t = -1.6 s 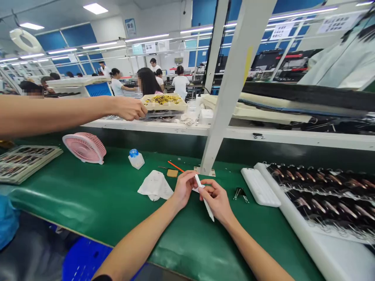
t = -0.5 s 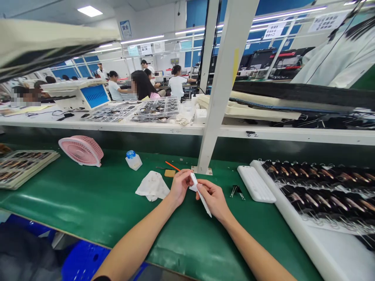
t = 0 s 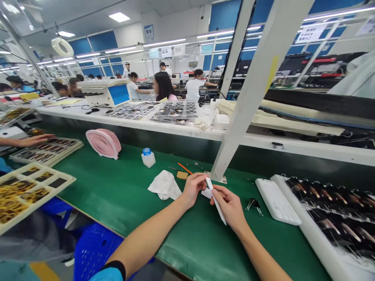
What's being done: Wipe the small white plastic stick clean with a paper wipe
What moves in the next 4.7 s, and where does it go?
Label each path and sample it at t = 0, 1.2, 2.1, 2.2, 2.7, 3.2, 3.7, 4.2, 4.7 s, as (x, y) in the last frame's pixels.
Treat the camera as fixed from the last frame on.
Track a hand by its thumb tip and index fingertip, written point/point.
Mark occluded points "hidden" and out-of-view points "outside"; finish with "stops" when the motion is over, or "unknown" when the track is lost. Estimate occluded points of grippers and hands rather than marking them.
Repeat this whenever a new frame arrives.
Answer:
white plastic stick: (216, 201) (228, 193) (224, 194) (224, 195) (222, 197) (222, 198) (219, 197) stops
left hand: (206, 175)/(208, 177) (211, 186)/(213, 181) stops
right hand: (211, 189)/(207, 188) (221, 184)/(227, 182) (221, 186)/(222, 180) (221, 188)/(222, 183) (220, 192)/(219, 185) (218, 190)/(219, 185) (215, 189)/(217, 184) stops

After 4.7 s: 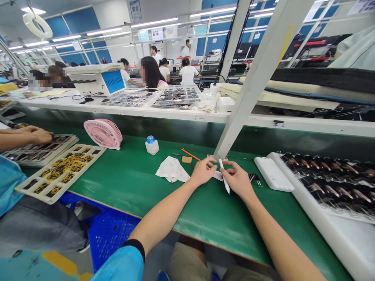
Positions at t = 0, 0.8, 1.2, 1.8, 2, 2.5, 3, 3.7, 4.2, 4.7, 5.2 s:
white plastic stick: (224, 176) (224, 177) (222, 178) (217, 171) (214, 170) (218, 172) (216, 172) (218, 171) (218, 170) (224, 163) (232, 163)
left hand: (216, 167)/(217, 164) (214, 163)/(217, 162) (215, 160)/(215, 161) (207, 153)/(205, 155) (207, 153)/(203, 154) (212, 156)/(210, 157) (212, 155)/(208, 154) (217, 160)/(213, 153) (217, 160)/(212, 151) (221, 163)/(217, 160) (221, 164)/(217, 161)
right hand: (221, 168)/(221, 165) (219, 170)/(219, 166) (217, 172)/(216, 167) (215, 172)/(216, 169) (215, 174)/(215, 169) (215, 174)/(216, 171) (215, 174)/(215, 169) (216, 173)/(215, 168) (216, 173)/(215, 167) (223, 167)/(222, 162) (231, 165)/(230, 161)

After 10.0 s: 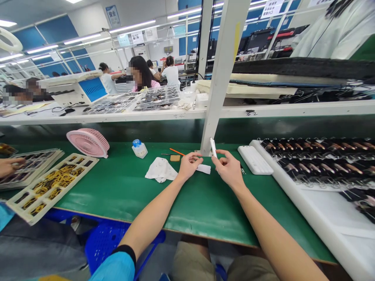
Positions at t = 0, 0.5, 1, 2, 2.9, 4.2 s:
white plastic stick: (215, 155) (217, 153) (215, 151) (215, 152) (213, 153) (204, 163)
left hand: (205, 159)/(202, 157) (205, 159)/(203, 157) (206, 158)/(202, 155) (205, 158)/(202, 156) (205, 159)/(202, 157) (197, 153)/(195, 150)
right hand: (213, 156)/(214, 154) (212, 156)/(213, 152) (215, 154)/(215, 151) (213, 155)/(213, 152) (211, 155)/(213, 151) (203, 165)/(204, 164)

